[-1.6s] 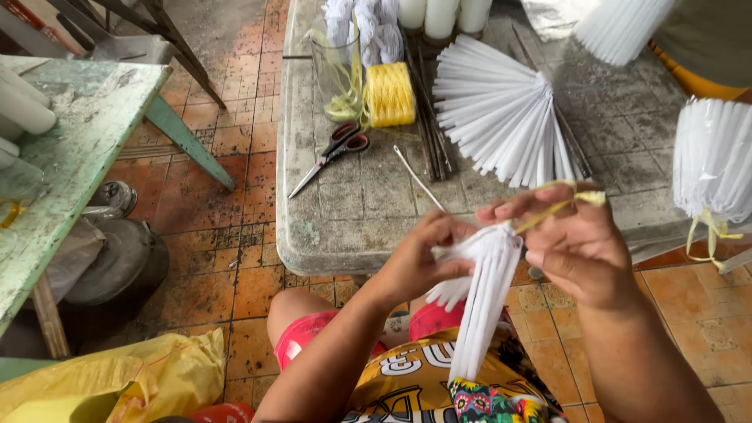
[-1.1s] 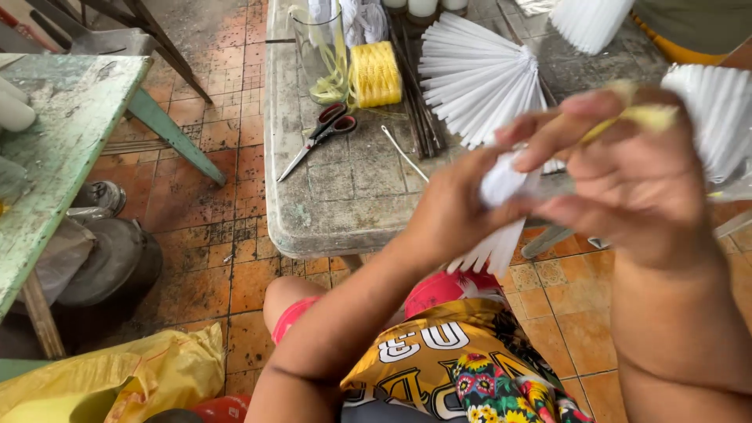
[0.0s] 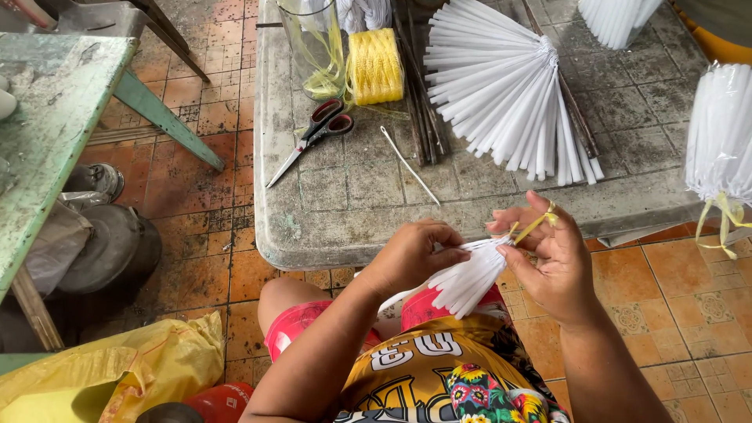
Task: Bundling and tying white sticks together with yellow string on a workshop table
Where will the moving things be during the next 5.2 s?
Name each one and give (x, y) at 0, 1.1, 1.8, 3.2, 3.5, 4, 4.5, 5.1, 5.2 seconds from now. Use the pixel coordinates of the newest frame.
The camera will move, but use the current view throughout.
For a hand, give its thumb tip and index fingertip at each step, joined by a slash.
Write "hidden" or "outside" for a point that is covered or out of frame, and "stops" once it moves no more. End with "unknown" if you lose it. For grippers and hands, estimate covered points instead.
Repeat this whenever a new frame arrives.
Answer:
bundle of white sticks with yellow string loop: (470, 276) (480, 241) (441, 155) (429, 152) (431, 154) (431, 153) (438, 125) (447, 137) (447, 137)
left hand: (467, 256)/(460, 246) (481, 209)/(482, 203) (443, 109)/(443, 92) (429, 105)/(397, 107) (434, 112)/(408, 113) (437, 109)/(420, 109) (430, 53)/(410, 53) (438, 68)/(421, 54) (441, 69)/(421, 58)
right hand: (501, 251)/(529, 195) (524, 200)/(618, 101) (473, 96)/outside (443, 93)/outside (449, 93)/outside (443, 87)/outside (465, 23)/outside (483, 32)/outside (484, 32)/outside

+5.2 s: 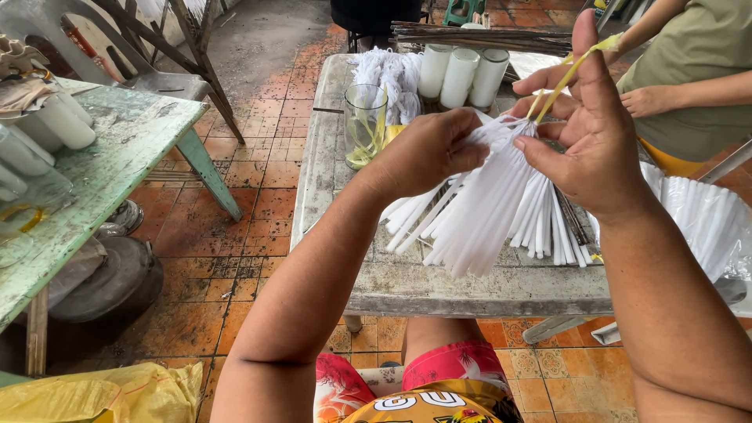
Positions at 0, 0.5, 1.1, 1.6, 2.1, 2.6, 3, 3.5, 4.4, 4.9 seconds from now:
bundle of white sticks with yellow string loop: (484, 200) (485, 200) (484, 200) (477, 203) (477, 200) (478, 214) (488, 293) (485, 301) (487, 288) (489, 292)
left hand: (481, 156)/(468, 147) (482, 160)/(470, 157) (492, 166)/(470, 167) (484, 167)/(459, 162) (484, 166)/(463, 159) (471, 180)/(470, 163) (479, 259)/(493, 233) (470, 248)/(475, 252) (465, 302)/(466, 285) (471, 306)/(469, 294)
right hand: (515, 137)/(589, 18) (515, 143)/(582, 26) (513, 146)/(576, 31) (498, 151)/(572, 35) (498, 149)/(570, 32) (513, 166)/(573, 83) (570, 253)/(602, 192) (488, 283)/(520, 223) (495, 284)/(533, 227) (497, 282)/(533, 224)

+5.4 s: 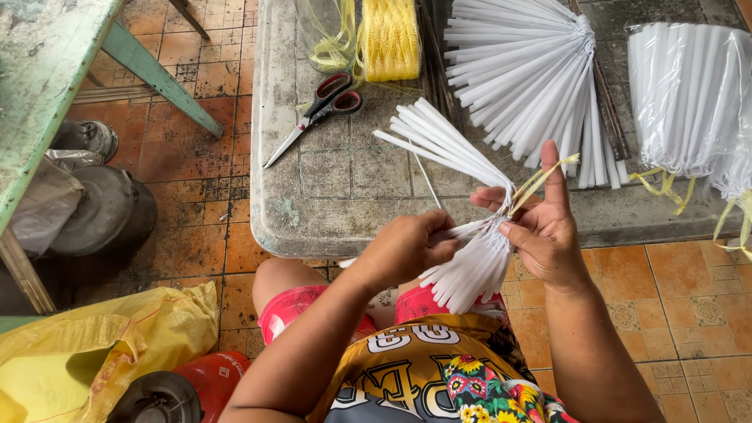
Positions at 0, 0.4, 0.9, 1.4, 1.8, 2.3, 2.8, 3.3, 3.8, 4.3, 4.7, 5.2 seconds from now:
bundle of white sticks with yellow string loop: (488, 237) (491, 237) (494, 235) (494, 240) (497, 237) (498, 237) (499, 236) (504, 235) (499, 235) (502, 218) stops
left hand: (456, 249)/(454, 236) (473, 241)/(475, 231) (475, 245)/(469, 237) (434, 183)/(442, 172) (482, 244)/(482, 233) (472, 243)/(470, 235) (434, 191)/(436, 189) (480, 252)/(477, 242) (481, 248)/(482, 233) (453, 228)/(457, 224) (476, 241)/(472, 236) (442, 220)/(450, 212)
right hand: (499, 226)/(555, 148) (500, 227)/(559, 147) (502, 226)/(563, 147) (495, 227)/(556, 149) (499, 227)/(565, 149) (500, 227)/(565, 148) (501, 226)/(565, 149) (505, 225)/(569, 146) (505, 226)/(569, 147) (506, 225)/(568, 149) (508, 225)/(573, 151) (500, 223)/(561, 149)

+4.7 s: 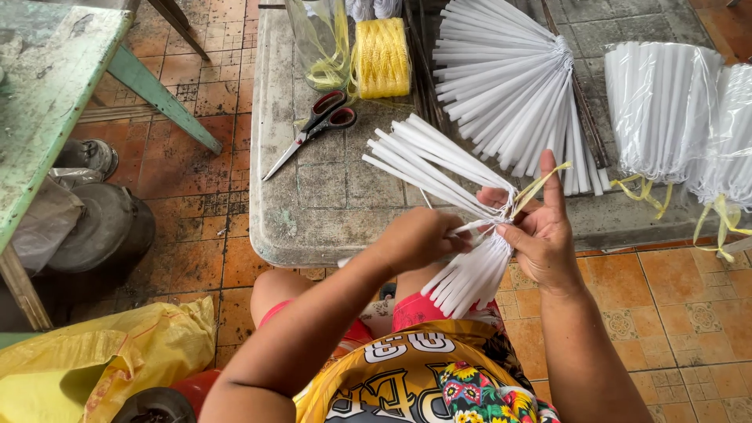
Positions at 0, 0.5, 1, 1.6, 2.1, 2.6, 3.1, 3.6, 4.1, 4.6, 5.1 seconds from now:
left hand: (467, 245)/(463, 241) (434, 226)/(441, 219) (446, 211)/(444, 205) (471, 255)/(474, 242) (441, 221)/(440, 223) (484, 259)/(483, 244) (467, 245)/(467, 243) (472, 256)/(468, 245) (475, 254)/(469, 245) (472, 255)/(469, 240) (475, 256)/(461, 249)

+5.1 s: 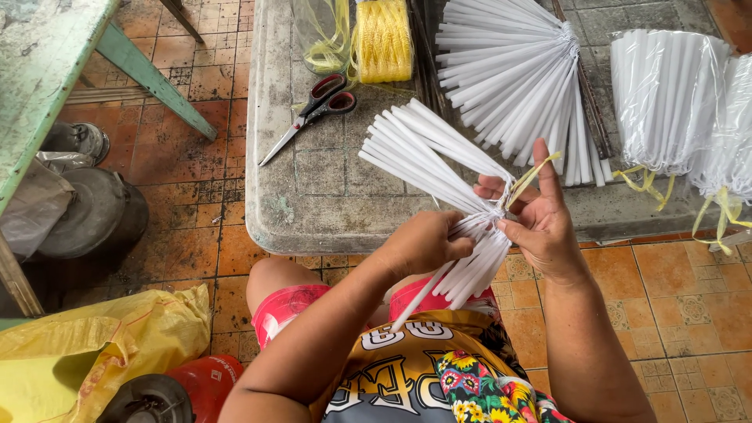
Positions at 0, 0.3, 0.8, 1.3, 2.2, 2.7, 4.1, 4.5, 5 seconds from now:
left hand: (476, 246)/(461, 238) (450, 206)/(453, 194) (483, 245)/(478, 235) (485, 249)/(477, 238) (472, 238)/(470, 225) (489, 241)/(481, 232) (473, 248)/(466, 239) stops

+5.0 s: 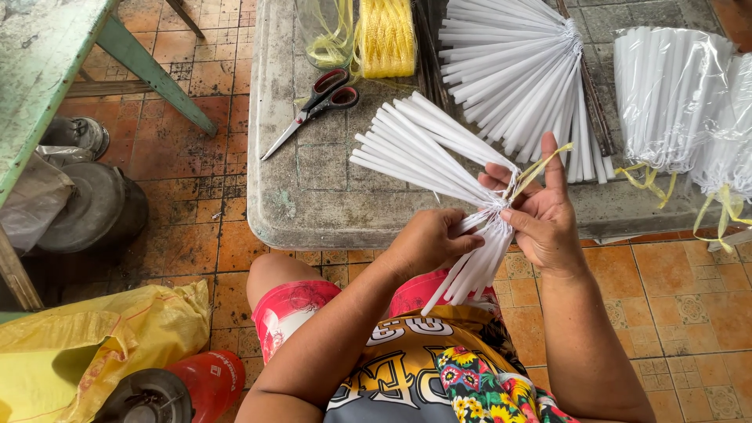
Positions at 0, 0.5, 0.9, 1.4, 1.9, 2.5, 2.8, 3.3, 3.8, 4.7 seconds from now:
left hand: (476, 244)/(469, 234) (458, 239)/(455, 226) (452, 243)/(453, 225) (420, 207)/(436, 180) (411, 202)/(407, 206) (498, 248)/(477, 212) (480, 243)/(473, 233) (464, 231)/(461, 223) (469, 238)/(461, 226) (465, 235)/(456, 230)
right hand: (501, 214)/(552, 139) (497, 216)/(553, 141) (496, 218)/(548, 138) (498, 216)/(551, 139) (500, 217)/(550, 138) (497, 221)/(545, 137) (492, 214)/(554, 134) (484, 217)/(545, 135) (483, 219)/(542, 134) (484, 219)/(534, 133)

